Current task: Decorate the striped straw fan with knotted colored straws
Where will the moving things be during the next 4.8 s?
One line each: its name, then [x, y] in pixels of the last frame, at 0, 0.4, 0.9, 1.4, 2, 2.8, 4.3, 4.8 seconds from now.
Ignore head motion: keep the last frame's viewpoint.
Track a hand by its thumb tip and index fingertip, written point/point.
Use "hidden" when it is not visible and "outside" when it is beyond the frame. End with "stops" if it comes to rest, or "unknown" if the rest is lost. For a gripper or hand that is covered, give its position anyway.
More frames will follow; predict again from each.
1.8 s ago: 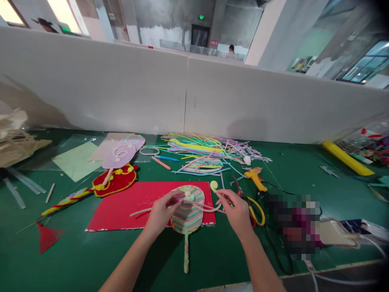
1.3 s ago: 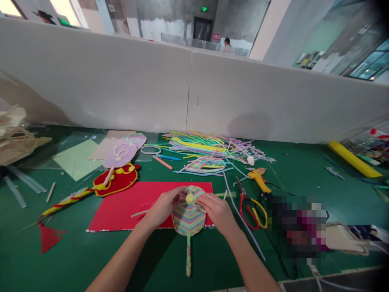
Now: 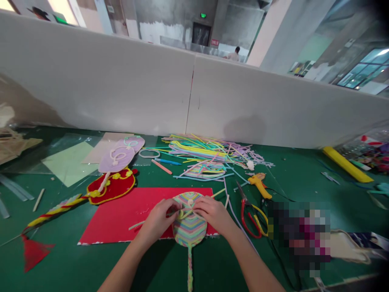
lavender fuzzy straw: [239, 223] [239, 223] [239, 223] [239, 223] [239, 223] [239, 223] [246, 237] [241, 230]
left hand: [177, 212]/[180, 210] [174, 206]/[177, 206] [172, 202]/[175, 203] [173, 202]/[175, 203] [170, 200]/[173, 202] [163, 195]/[166, 193] [175, 234]/[183, 228] unknown
right hand: [196, 210]/[193, 210] [211, 169]/[206, 160] [217, 170]/[215, 170] [209, 175]/[205, 171] [205, 164]/[201, 163] [212, 148]/[211, 148] [242, 219]/[243, 222] [221, 211]/[219, 211]

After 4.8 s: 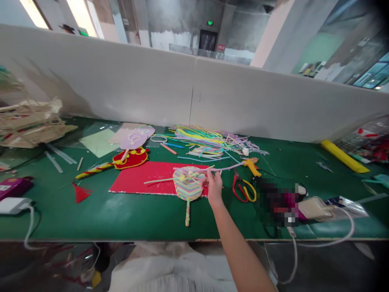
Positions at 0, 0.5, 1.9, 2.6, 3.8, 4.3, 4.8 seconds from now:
lavender fuzzy straw: [219, 170] [218, 176] [210, 174] [213, 177] [209, 166] stops
right hand: [210, 170]/[210, 172] [212, 174]/[212, 175] [207, 173]/[204, 173] [199, 175]/[196, 178] [199, 172]/[197, 176] stops

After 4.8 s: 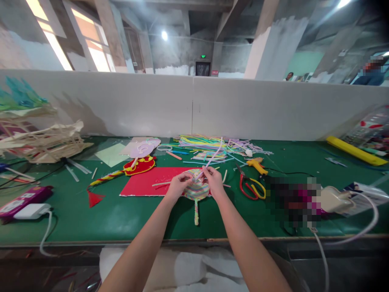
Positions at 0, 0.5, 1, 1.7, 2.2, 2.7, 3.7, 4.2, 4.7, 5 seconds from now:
left hand: [194, 180]/[193, 180] [195, 180]/[193, 179] [195, 180]/[193, 179] [196, 181]/[195, 180] [194, 178]/[198, 184] [195, 180]/[199, 185] [196, 182]/[199, 188] [196, 181]/[197, 189] [197, 184]/[196, 190] [192, 176]/[196, 182]

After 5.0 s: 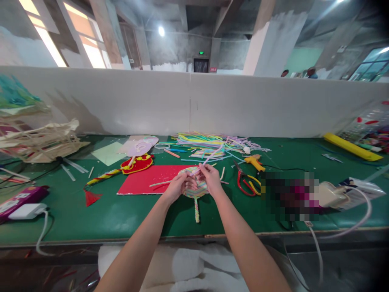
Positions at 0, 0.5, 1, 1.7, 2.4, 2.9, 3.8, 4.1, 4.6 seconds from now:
lavender fuzzy straw: [213, 154] [214, 157] [212, 152] [221, 155] [220, 153] [221, 155] [222, 158] [206, 148] [221, 157]
left hand: [190, 174]/[194, 179] [190, 173]/[189, 176] [193, 175]/[194, 178] [197, 169]/[197, 175] [200, 174]/[200, 177] [196, 170]/[197, 174] [196, 171]/[196, 175] [201, 177]/[201, 182] [192, 168]/[193, 172]

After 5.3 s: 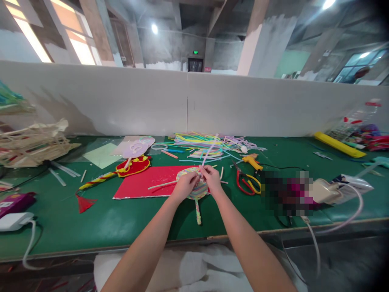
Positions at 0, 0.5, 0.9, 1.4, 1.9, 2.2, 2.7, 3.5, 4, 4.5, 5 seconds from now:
lavender fuzzy straw: [208, 151] [217, 161] [197, 149] [220, 159] [220, 164] [198, 152] [220, 161] [218, 157] [212, 152] [201, 151] [215, 154]
left hand: [198, 177]/[197, 183] [193, 169]/[194, 174] [199, 179]/[199, 184] [194, 170]/[195, 175] [190, 169]/[191, 174] [200, 177]/[199, 182] [193, 170]/[193, 174] [194, 171]/[194, 176] [198, 172]/[198, 177] [200, 176]/[197, 182] [194, 170]/[196, 175]

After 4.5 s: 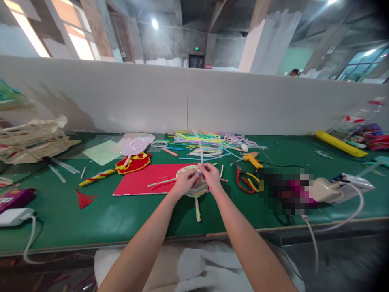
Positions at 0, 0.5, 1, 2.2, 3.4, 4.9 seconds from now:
lavender fuzzy straw: [201, 149] [215, 152] [217, 152] [216, 153] [209, 152] [213, 155]
left hand: [200, 174]/[198, 180] [195, 168]/[196, 172] [192, 167]/[195, 172] [190, 168]/[192, 170] [193, 171]/[194, 174] [186, 165]/[185, 165]

